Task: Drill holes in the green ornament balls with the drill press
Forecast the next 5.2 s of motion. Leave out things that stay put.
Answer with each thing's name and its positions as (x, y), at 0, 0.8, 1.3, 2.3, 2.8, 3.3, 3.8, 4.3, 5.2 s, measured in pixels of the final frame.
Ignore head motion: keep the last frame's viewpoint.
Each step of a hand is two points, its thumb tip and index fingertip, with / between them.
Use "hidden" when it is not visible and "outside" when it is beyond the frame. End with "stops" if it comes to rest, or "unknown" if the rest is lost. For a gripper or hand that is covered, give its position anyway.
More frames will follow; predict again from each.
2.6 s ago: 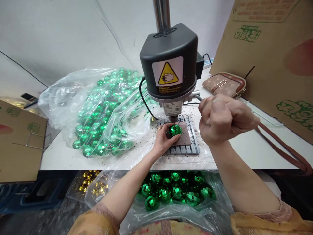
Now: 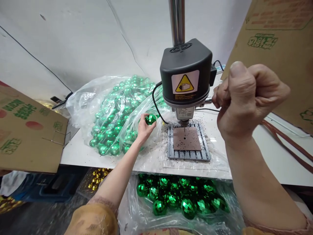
drill press feed lever: (210, 101) (214, 101) (215, 101) (214, 101) (213, 104) (212, 107) (210, 106) (209, 104) (209, 101)
green faceted ornament ball: (151, 119) (173, 131) (180, 132) (185, 135) (186, 135) (186, 135) (178, 160) hidden hidden
left hand: (156, 122)/(151, 115) (169, 125)/(172, 124) (183, 134)/(177, 126) (189, 140)/(183, 129) (190, 140)/(183, 129) (190, 140)/(184, 129) (183, 167)/(178, 153) (176, 201)/(186, 195) (156, 117)/(156, 114)
right hand: (233, 67)/(233, 99) (243, 68)/(235, 101) (238, 68)/(238, 102) (235, 94)/(235, 121) (227, 106)/(235, 129) (220, 120)/(230, 136) (236, 68)/(242, 99) (237, 72)/(238, 101) (233, 78)/(232, 110)

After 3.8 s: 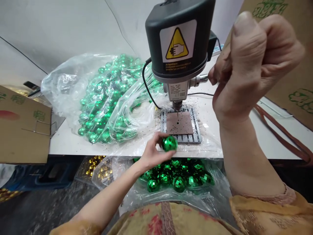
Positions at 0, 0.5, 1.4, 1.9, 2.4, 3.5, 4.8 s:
drill press feed lever: (205, 78) (204, 77) (204, 72) (205, 72) (207, 72) (210, 70) (207, 79)
green faceted ornament ball: hidden hidden (144, 103) (159, 119) (166, 115) (177, 119) (178, 120)
left hand: (175, 150)/(170, 137) (167, 180)/(177, 174) (148, 103)/(147, 99) (154, 112)/(156, 112) (166, 112)/(163, 108) (180, 124)/(175, 115) (182, 123)/(176, 115)
right hand: (244, 16)/(244, 65) (244, 23)/(239, 69) (238, 33)/(230, 82) (237, 36)/(235, 81) (239, 36)/(237, 82) (240, 39)/(223, 78) (218, 86)/(226, 110)

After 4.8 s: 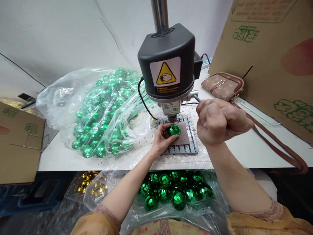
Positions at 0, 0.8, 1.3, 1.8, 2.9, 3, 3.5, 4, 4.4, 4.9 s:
drill press feed lever: (197, 99) (195, 96) (192, 99) (191, 98) (191, 94) (193, 96) (193, 96) (196, 95) stops
green faceted ornament ball: (174, 131) (168, 137) hidden hidden hidden hidden hidden hidden hidden hidden
green faceted ornament ball: hidden hidden hidden hidden (151, 149) (151, 149) (154, 137) (165, 129) (170, 127) (174, 131)
left hand: (179, 135)/(172, 126) (173, 142)/(164, 133) (162, 216)/(165, 192) (139, 117)/(140, 113) (164, 158)/(165, 150) (163, 158)/(165, 151) (145, 130)/(153, 127) (163, 124)/(164, 120) (174, 130)/(169, 121) (180, 136)/(173, 125)
right hand: (207, 107)/(217, 126) (217, 58)/(223, 96) (222, 57)/(206, 82) (217, 59)/(217, 92) (218, 59)/(216, 97) (216, 61)/(217, 98) (220, 62)/(219, 95) (218, 60)/(222, 96) stops

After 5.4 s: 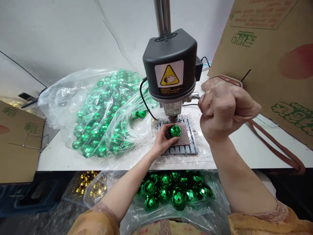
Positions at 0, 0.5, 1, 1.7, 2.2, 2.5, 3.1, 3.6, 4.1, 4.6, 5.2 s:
green faceted ornament ball: (175, 131) (175, 132) (175, 132) (181, 180) hidden hidden hidden hidden hidden hidden hidden
green faceted ornament ball: (142, 114) (142, 114) (142, 114) (142, 114) (142, 114) (141, 114) (148, 125) (165, 130) (171, 130) (176, 132) (175, 132)
left hand: (180, 137)/(174, 126) (180, 137)/(174, 125) (180, 137)/(173, 126) (184, 192)/(186, 172) (165, 163)/(173, 165) (142, 116)/(145, 113) (146, 123)/(148, 116) (167, 130)/(165, 122) (173, 133)/(170, 124) (180, 136)/(173, 126) (180, 137)/(174, 126)
right hand: (218, 87)/(216, 116) (210, 104)/(222, 124) (206, 115)/(218, 130) (219, 60)/(222, 93) (219, 61)/(222, 97) (219, 66)/(217, 100) (220, 64)/(217, 99) (221, 64)/(222, 101) (220, 64)/(223, 101) (220, 63)/(221, 100) (216, 91)/(223, 118)

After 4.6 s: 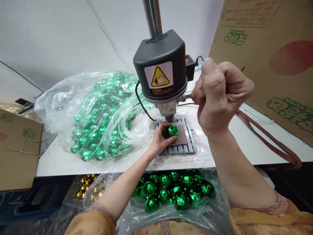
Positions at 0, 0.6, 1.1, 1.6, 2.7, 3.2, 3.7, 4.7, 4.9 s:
green faceted ornament ball: (173, 131) (171, 131) (170, 131) (170, 132) (133, 192) hidden hidden hidden hidden
left hand: (177, 136)/(170, 126) (178, 136)/(171, 125) (178, 136)/(171, 126) (178, 136)/(170, 126) (144, 191)/(140, 180) (132, 145)/(137, 141) (137, 118)/(137, 113) (168, 130)/(161, 126) (170, 130)/(164, 125)
right hand: (207, 62)/(212, 98) (206, 89)/(216, 116) (201, 103)/(215, 121) (197, 116)/(211, 130) (211, 51)/(209, 87) (209, 54)/(209, 88) (203, 59)/(205, 90) (208, 56)/(209, 92) (207, 55)/(210, 93)

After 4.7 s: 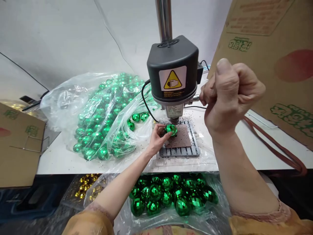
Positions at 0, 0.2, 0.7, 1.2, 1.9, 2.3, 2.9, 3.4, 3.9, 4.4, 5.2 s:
green faceted ornament ball: (171, 130) (172, 129) (173, 130) (176, 133) (176, 133) (176, 133) (176, 133) (182, 188) hidden hidden hidden
green faceted ornament ball: (145, 117) (145, 117) (145, 117) (145, 117) (145, 117) (145, 117) (145, 117) (145, 117) (145, 117) (141, 116) (169, 130)
left hand: (172, 131)/(165, 127) (174, 132)/(167, 126) (175, 134)/(170, 126) (180, 137)/(173, 129) (180, 137)/(174, 128) (180, 137)/(174, 128) (180, 136)/(174, 128) (187, 201)/(183, 185) (153, 157)/(159, 155) (146, 115)/(147, 112) (172, 133)/(168, 122)
right hand: (222, 61)/(220, 96) (222, 60)/(221, 96) (222, 62)/(220, 95) (219, 61)/(219, 94) (215, 94)/(224, 118) (210, 107)/(222, 126) (208, 111)/(220, 129) (221, 66)/(223, 94) (219, 70)/(218, 98) (220, 70)/(216, 102) (221, 70)/(223, 101)

